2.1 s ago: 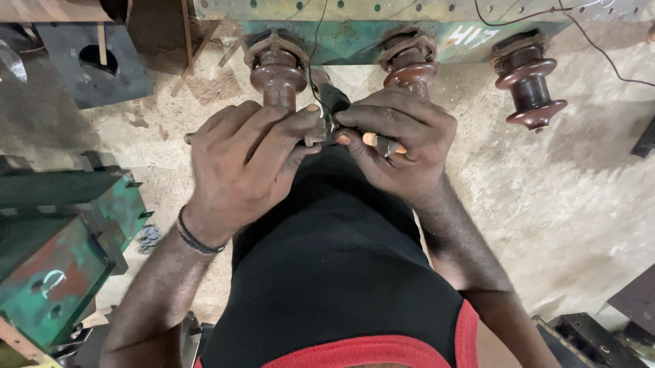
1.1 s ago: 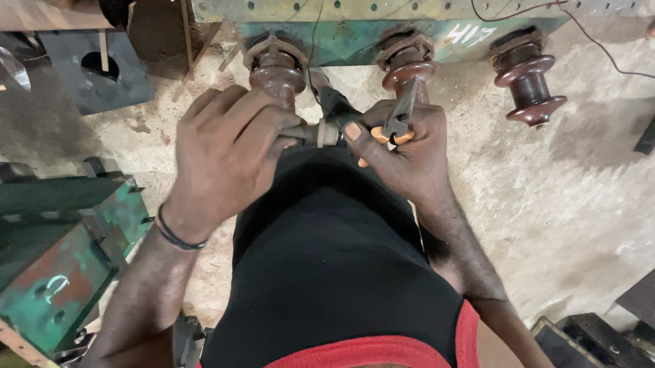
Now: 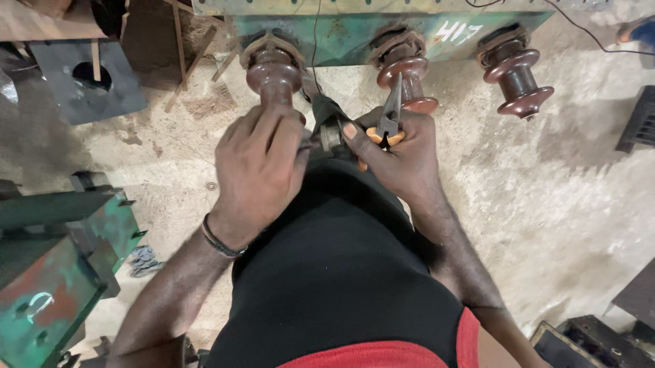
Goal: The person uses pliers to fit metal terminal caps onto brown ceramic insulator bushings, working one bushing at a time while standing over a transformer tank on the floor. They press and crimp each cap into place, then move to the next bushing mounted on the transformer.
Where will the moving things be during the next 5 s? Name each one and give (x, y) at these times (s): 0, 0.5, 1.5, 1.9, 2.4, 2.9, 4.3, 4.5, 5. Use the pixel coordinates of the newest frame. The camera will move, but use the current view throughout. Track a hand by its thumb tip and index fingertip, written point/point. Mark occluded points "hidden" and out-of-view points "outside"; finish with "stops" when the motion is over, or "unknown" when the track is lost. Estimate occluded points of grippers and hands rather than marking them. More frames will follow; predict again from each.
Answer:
orange-handled needle-nose pliers: (388, 126) (374, 130) (394, 107) (402, 102) (407, 83) (403, 91) (351, 58) (342, 59) (351, 64)
threaded metal terminal stud with cap: (324, 137) (312, 144) (330, 133) (344, 126) (335, 102) (319, 70) (298, 66) (301, 69) (305, 72)
thin copper lead wire: (314, 56) (307, 77) (323, 63) (335, 53) (345, 37) (348, 25) (341, 20) (341, 12) (344, 24)
left hand: (310, 138)/(296, 125) (306, 165)/(293, 136) (327, 144)/(318, 136) (337, 144)/(329, 130) (337, 107)/(315, 100) (319, 80)/(302, 81) (300, 79)/(286, 70) (301, 80)/(290, 66) (303, 86)/(297, 85)
right hand: (350, 131)/(354, 138) (340, 135)/(343, 141) (359, 122)/(365, 126) (367, 119)/(373, 124) (391, 114)/(383, 83) (407, 100)/(394, 118) (345, 81)/(346, 65) (330, 79)/(333, 54) (342, 74)/(349, 75)

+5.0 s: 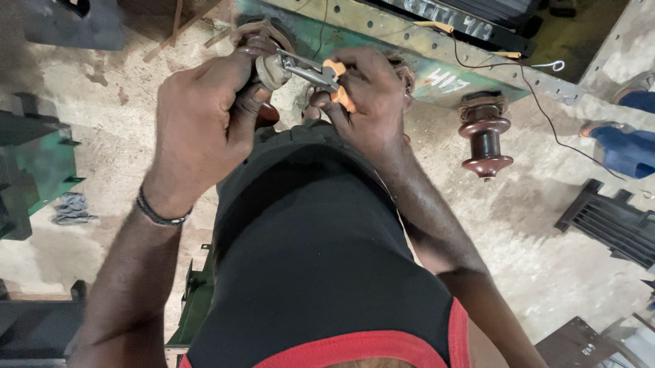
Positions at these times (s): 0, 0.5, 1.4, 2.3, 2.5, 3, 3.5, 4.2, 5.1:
orange-handled needle-nose pliers: (326, 78) (320, 98) (325, 86) (323, 75) (317, 68) (315, 77) (333, 73) (316, 67) (292, 94)
threaded metal terminal stud with cap: (270, 71) (266, 64) (270, 77) (268, 65) (266, 65) (265, 59) (258, 51) (264, 65) (265, 56)
thin copper lead wire: (321, 37) (321, 40) (321, 45) (321, 40) (325, 23) (319, 46) (302, 71) (325, 29) (289, 86)
left hand: (265, 84)/(259, 81) (256, 62)/(246, 51) (268, 92)/(258, 73) (266, 81)/(254, 76) (265, 82)/(261, 73) (264, 78)/(253, 66) (260, 69)/(241, 40) (263, 86)/(269, 90) (250, 72)/(244, 35)
right hand: (316, 85)/(322, 88) (318, 122)/(341, 125) (302, 103)/(333, 84) (318, 90)/(332, 80) (315, 77)/(322, 63) (296, 92)/(316, 87) (328, 87)/(334, 77) (311, 77)/(334, 54) (307, 108)/(318, 81)

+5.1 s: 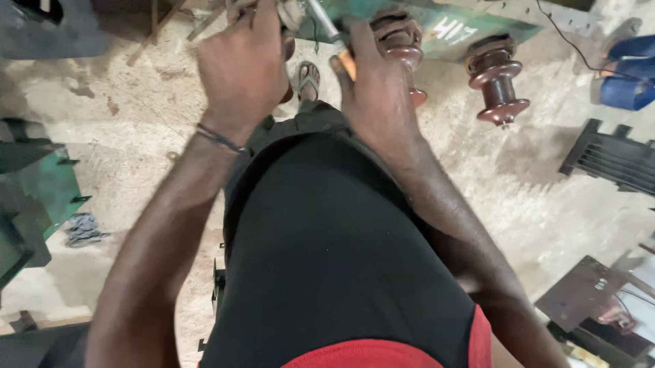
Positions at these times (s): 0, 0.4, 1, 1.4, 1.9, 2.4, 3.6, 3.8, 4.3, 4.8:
orange-handled needle-nose pliers: (337, 43) (315, 47) (300, 42) (300, 48) (293, 56) (349, 92) (407, 114) stops
threaded metal terminal stud with cap: (289, 14) (273, 42) (255, 34) (252, 34) (243, 27) (234, 49) (262, 60) (272, 65) (415, 79) (299, 8)
thin copper lead wire: (316, 45) (309, 60) (295, 59) (287, 60) (277, 61) (268, 61) (331, 54) (305, 62) (398, 23) (323, 12)
left hand: (273, 36)/outside (274, 58)/(269, 34) (262, 50)/(266, 33) (257, 46)/(250, 40) (259, 37)/(230, 7) (236, 55)/(243, 19) (268, 55)/(260, 55) (283, 55)/(279, 46) (419, 87)/(425, 68) (305, 5)/outside
right hand: (337, 67)/(347, 33) (326, 59)/(310, 13) (303, 47)/(281, 1) (293, 52)/(290, 12) (287, 76)/(296, 37) (338, 99)/(340, 71) (386, 81)/(388, 68) (316, 91)/(324, 55) (410, 68)/(402, 68) (331, 26)/(336, 18)

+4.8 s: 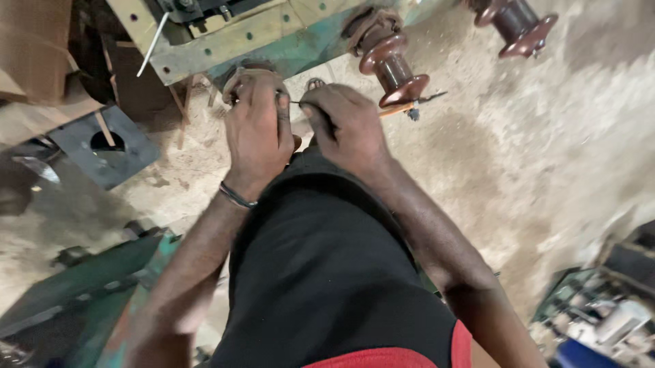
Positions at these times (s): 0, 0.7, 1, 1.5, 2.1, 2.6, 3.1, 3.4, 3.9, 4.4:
threaded metal terminal stud with cap: (277, 100) (252, 107) (264, 90) (265, 93) (263, 95) (235, 87) (229, 102) (250, 105) (256, 139) (255, 111)
thin copper lead wire: (296, 101) (286, 88) (281, 18) (296, 26) (295, 29) (297, 25) (292, 18) (295, 29) stops
left hand: (281, 96)/(280, 86) (284, 100)/(267, 88) (276, 87)/(261, 78) (273, 89)/(266, 80) (266, 91)/(263, 86) (258, 95)/(225, 77) (226, 98)/(232, 83) (249, 98)/(256, 86) (253, 125)/(263, 103) (254, 105)/(242, 87)
right hand: (307, 106)/(308, 101) (280, 78)/(279, 68) (270, 63)/(284, 68) (288, 89)/(292, 86) (285, 89)/(288, 85) (290, 85)/(264, 65) (273, 83)/(249, 71) (287, 102)/(274, 94) (281, 105)/(267, 97) (279, 98)/(268, 88)

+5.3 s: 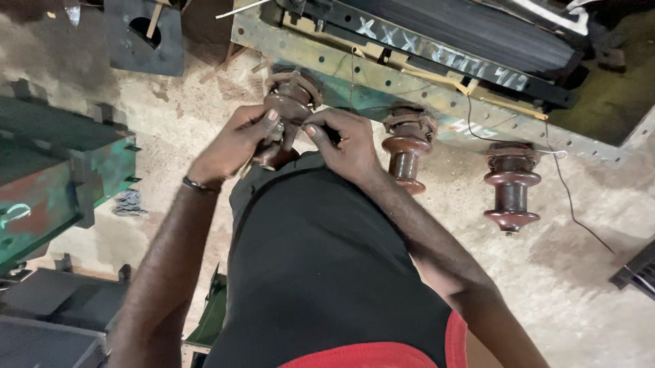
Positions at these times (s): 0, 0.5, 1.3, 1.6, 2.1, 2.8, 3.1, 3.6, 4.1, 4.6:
threaded metal terminal stud with cap: (269, 138) (281, 123) (283, 119) (277, 139) (299, 115) (290, 120) (290, 135) (299, 112) (295, 115) (309, 92)
thin copper lead wire: (352, 87) (354, 88) (355, 88) (353, 84) (355, 80) (357, 82) (354, 83) (357, 80) (363, 75) (369, 70)
left hand: (276, 113)/(299, 117) (293, 113)/(292, 102) (295, 110)/(295, 98) (288, 116)/(305, 119) (298, 109)/(302, 97) (301, 109)/(303, 95) (302, 121)/(312, 121) (310, 105)/(315, 89) (303, 112)/(317, 101) (308, 102)/(312, 78)
right hand: (307, 127)/(308, 122) (304, 128)/(307, 122) (307, 121)/(313, 119) (315, 130)/(317, 122) (317, 118)/(325, 117) (314, 113)/(327, 124) (322, 125)/(327, 124) (321, 106)/(333, 120) (328, 128)/(330, 119) (327, 99)/(322, 89)

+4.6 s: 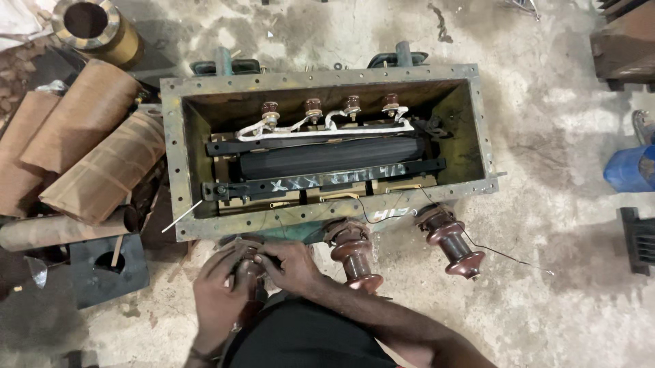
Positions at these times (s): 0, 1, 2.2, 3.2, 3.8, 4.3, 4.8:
threaded metal terminal stud with cap: (246, 257) (236, 261) (218, 275) (230, 267) (229, 271) stops
thin copper lead wire: (280, 223) (274, 223) (267, 222) (261, 221) (249, 241) (243, 252) (244, 257)
left hand: (248, 264)/(244, 246) (237, 260)/(238, 247) (231, 273)/(225, 253) (233, 258)/(237, 252) (229, 252)/(228, 244) (234, 257)/(239, 253) (233, 259)/(234, 260)
right hand: (259, 256)/(253, 250) (251, 266)/(243, 258) (237, 255)/(239, 253) (244, 259)/(236, 254) (247, 250)/(245, 250) (245, 254)/(240, 249) (245, 259)/(240, 254)

